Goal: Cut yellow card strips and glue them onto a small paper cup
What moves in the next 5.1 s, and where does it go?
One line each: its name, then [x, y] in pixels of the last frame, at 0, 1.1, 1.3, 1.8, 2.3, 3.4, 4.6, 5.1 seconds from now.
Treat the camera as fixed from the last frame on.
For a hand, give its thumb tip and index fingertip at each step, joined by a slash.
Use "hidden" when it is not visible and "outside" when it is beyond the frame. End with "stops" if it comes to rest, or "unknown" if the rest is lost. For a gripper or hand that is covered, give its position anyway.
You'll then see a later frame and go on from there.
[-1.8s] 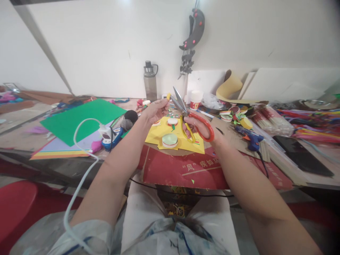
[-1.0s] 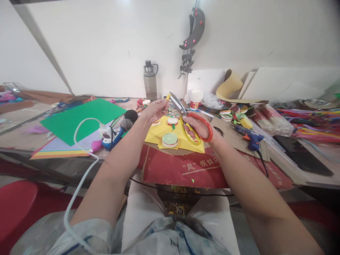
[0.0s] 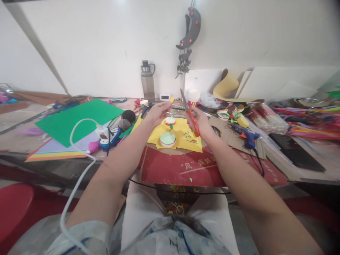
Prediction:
scissors with red and yellow handles: hidden [203, 100] [202, 100] [199, 102] [198, 101] [200, 103] [196, 111] [190, 113]
small yellow card strip: [172, 100] [184, 113] [184, 114] [182, 113] [182, 111] [184, 107] [180, 110] [176, 105]
left hand: [174, 102]/[171, 105] [186, 104]/[185, 113] [185, 105]/[185, 113] [188, 113]/[185, 116] [186, 115]/[185, 117] [185, 110]/[183, 115] [181, 113]/[178, 115] [178, 108]/[175, 111]

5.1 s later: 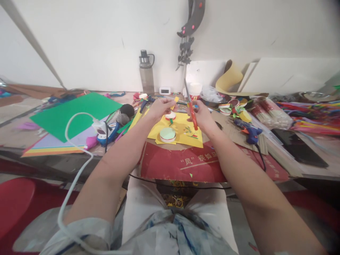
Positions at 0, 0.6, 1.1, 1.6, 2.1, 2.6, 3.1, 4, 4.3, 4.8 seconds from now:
scissors with red and yellow handles: [191, 107] [192, 108] [190, 115] [192, 122] [193, 121] [192, 124] stops
small cut paper cup with green strips: [171, 117] [171, 117] [171, 117] [171, 117] [171, 117] [173, 109] [186, 104] [185, 103] [185, 102] [182, 104]
left hand: [178, 102]/[175, 105] [179, 100]/[174, 103] [179, 106]/[176, 108] [182, 119]/[181, 120] [167, 112]/[163, 115] [166, 110]/[165, 112] [178, 103]/[176, 103] [183, 104]/[182, 99] [182, 104]/[181, 99] [182, 101]/[181, 101]
right hand: [184, 109]/[186, 106] [187, 106]/[190, 103] [189, 114]/[190, 110] [192, 122]/[193, 118] [191, 117]/[194, 117] [182, 115]/[182, 112] [182, 109]/[183, 111] [184, 109]/[186, 99] [186, 108]/[186, 103] [183, 109]/[185, 106]

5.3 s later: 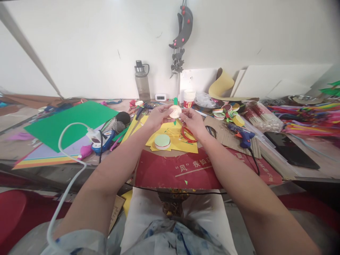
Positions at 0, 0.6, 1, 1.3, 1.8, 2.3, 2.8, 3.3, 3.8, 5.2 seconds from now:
small cut paper cup with green strips: [175, 112] [164, 107] [154, 105] [158, 107] [164, 112] [160, 110] [162, 113] [162, 112] [161, 115] [166, 113]
red and clear pen: hidden hidden hidden hidden hidden [183, 95] [201, 102] [189, 108] [188, 112] [182, 116]
left hand: [175, 109]/[175, 107] [164, 99]/[163, 102] [152, 96]/[152, 99] [158, 98]/[157, 101] [169, 103]/[166, 103] [165, 105]/[166, 105] [167, 108]/[165, 108] [166, 108]/[164, 107] [165, 108]/[163, 109] [171, 106]/[169, 107]
right hand: [179, 114]/[180, 113] [189, 108]/[188, 107] [204, 105]/[201, 105] [200, 115]/[198, 115] [192, 120]/[192, 120] [189, 99]/[185, 97] [195, 93]/[198, 99] [181, 103]/[181, 105] [179, 108]/[178, 112] [174, 111]/[178, 111]

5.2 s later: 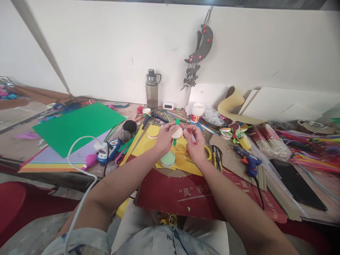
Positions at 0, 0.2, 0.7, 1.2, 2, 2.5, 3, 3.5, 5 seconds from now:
red and clear pen: [192, 136] [205, 137] [198, 141] stops
right hand: [184, 131]/[187, 129] [194, 127]/[194, 129] [188, 132]/[188, 129] stops

